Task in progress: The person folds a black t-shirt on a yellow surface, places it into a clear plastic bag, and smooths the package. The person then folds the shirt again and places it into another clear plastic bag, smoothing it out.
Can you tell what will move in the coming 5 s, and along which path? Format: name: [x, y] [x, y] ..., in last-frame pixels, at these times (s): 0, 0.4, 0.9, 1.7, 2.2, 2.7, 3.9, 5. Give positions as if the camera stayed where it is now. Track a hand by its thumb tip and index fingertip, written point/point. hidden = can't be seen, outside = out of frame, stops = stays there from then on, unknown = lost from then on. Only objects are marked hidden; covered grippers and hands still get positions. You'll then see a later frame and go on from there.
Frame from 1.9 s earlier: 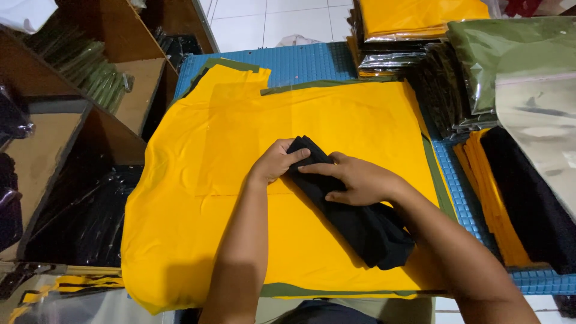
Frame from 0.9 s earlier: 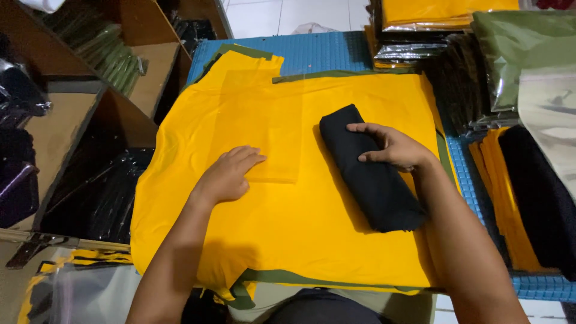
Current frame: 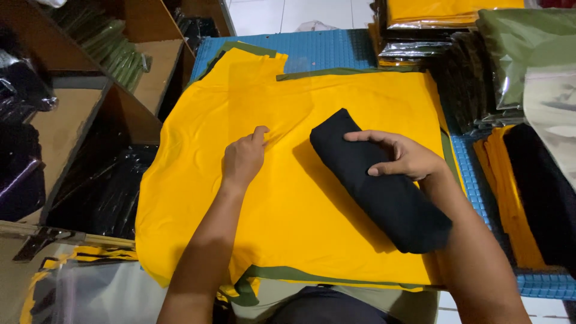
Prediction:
folded black t-shirt: [378, 184] [364, 207] [358, 210] [346, 202] [349, 190] [342, 192] [323, 170] [324, 168]
clear plastic bag: [269, 106] [269, 111] [273, 108] [280, 105] [275, 103] [276, 100] [274, 106] [289, 106]
left hand: [261, 140]/[263, 131] [278, 140]/[266, 139] [288, 153]/[287, 142] [283, 148]/[293, 140] [276, 148]/[286, 130] [279, 144]/[291, 130] [278, 142]/[291, 134] [278, 145]/[281, 157]
right hand: [368, 178]/[347, 142] [349, 203]/[321, 170] [343, 202]/[315, 174] [331, 186]/[311, 158] [338, 172]/[323, 143] [328, 176]/[312, 147] [319, 152]/[321, 132] [318, 148]/[318, 120]

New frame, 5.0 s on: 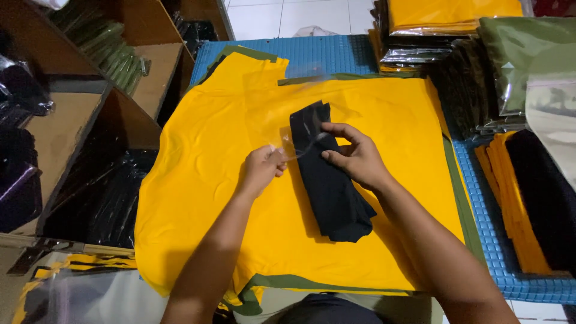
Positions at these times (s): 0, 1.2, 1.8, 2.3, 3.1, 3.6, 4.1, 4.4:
folded black t-shirt: [328, 175] [327, 180] [317, 156] [331, 161] [316, 158] [314, 158] [312, 145] [306, 148]
clear plastic bag: [292, 112] [284, 110] [280, 113] [273, 114] [265, 120] stops
left hand: [281, 151]/[284, 163] [280, 145]/[290, 132] [278, 147]/[292, 138] [256, 140]/[268, 128] [281, 151]/[298, 141] [279, 152]/[298, 146] [250, 147]/[241, 137] [258, 136]/[267, 141]
right hand: [322, 155]/[322, 126] [327, 185]/[311, 162] [332, 171]/[310, 145] [332, 172]/[325, 172] [313, 169]/[309, 164] [308, 166]/[303, 160] [319, 152]/[304, 143] [323, 152]/[309, 141]

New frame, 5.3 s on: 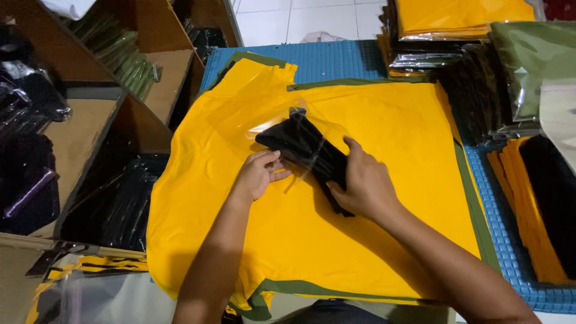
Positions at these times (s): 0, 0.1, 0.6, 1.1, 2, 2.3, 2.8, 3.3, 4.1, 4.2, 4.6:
folded black t-shirt: [315, 157] [314, 158] [314, 157] [301, 138] [292, 130] [294, 129] [301, 121] [301, 126] [298, 126] [300, 124] [316, 128]
clear plastic bag: [275, 131] [276, 134] [276, 135] [263, 132] [299, 140] [302, 140] [311, 136] [309, 135] [310, 133] [313, 132] [330, 137]
left hand: [281, 152]/[277, 161] [279, 151]/[275, 161] [284, 158]/[283, 164] [291, 160]/[290, 165] [316, 182]/[310, 184] [314, 183]/[309, 184] [277, 146]/[280, 152] [262, 141]/[269, 147] [269, 122]/[278, 126] [272, 112]/[284, 121] [299, 122]/[294, 132]
right hand: [334, 185]/[348, 138] [339, 196]/[357, 148] [351, 187]/[355, 170] [339, 150]/[339, 138] [325, 146]/[325, 128] [317, 153]/[328, 132] [330, 147]/[327, 131] [333, 145]/[323, 134] [315, 165]/[320, 144] [316, 164]/[320, 144] [331, 167]/[335, 145]

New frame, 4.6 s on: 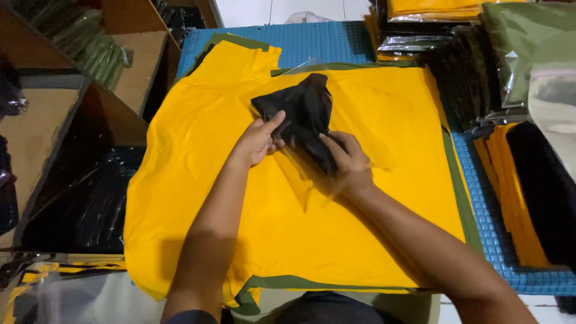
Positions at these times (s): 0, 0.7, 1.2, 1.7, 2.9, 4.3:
folded black t-shirt: [301, 118] [311, 126] stops
left hand: [282, 112]/[277, 122] [265, 124]/[268, 131] [263, 123]/[267, 129] [264, 124]/[269, 130] [262, 121]/[261, 127] [283, 170]/[286, 176]
right hand: [317, 159]/[321, 137] [350, 147]/[352, 130] [350, 164]/[353, 132] [301, 129]/[295, 113] [316, 179]/[312, 134] [323, 178]/[313, 145]

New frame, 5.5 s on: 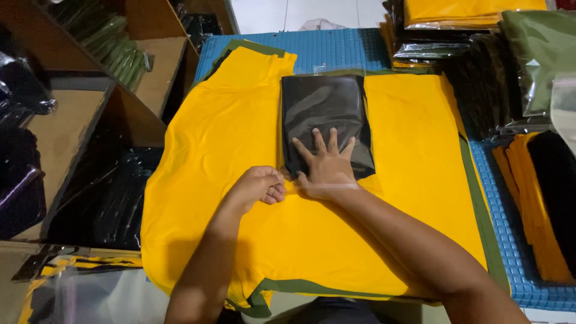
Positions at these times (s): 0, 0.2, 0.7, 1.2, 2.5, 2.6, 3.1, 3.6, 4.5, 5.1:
left hand: [277, 176]/[284, 184] [278, 177]/[283, 184] [276, 178]/[282, 185] [277, 177]/[280, 185] [276, 179]/[280, 186] [278, 180]/[280, 187] [278, 180]/[280, 188] [279, 180]/[281, 188] [308, 175]/[301, 147] [309, 198]/[302, 157]
right hand: [300, 176]/[295, 141] [300, 169]/[293, 136] [300, 157]/[291, 126] [291, 173]/[289, 138] [288, 176]/[280, 150] [293, 156]/[292, 138] [314, 144]/[327, 125] [316, 140]/[330, 115] [310, 177]/[327, 138] [311, 180]/[321, 148]

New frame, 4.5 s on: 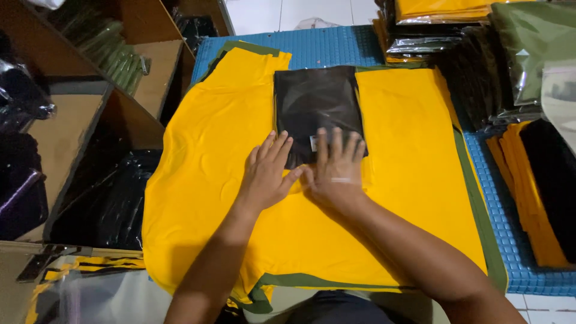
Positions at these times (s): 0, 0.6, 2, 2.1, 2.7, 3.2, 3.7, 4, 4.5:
folded black t-shirt: [319, 115] [321, 117] [315, 152] stops
clear plastic bag: [320, 126] [322, 128] [319, 165] stops
left hand: [301, 168]/[293, 141] [303, 190]/[295, 150] [304, 132]/[285, 107] [304, 133]/[282, 108] [312, 143]/[304, 117] [312, 144]/[303, 116] [313, 142]/[300, 109] [307, 164]/[307, 139] [302, 212]/[293, 166]
right hand: [305, 171]/[320, 132] [305, 174]/[314, 142] [316, 137]/[324, 100] [321, 134]/[332, 98] [316, 150]/[309, 123] [315, 150]/[308, 120] [311, 151]/[308, 112] [313, 179]/[308, 135] [351, 212]/[346, 141]

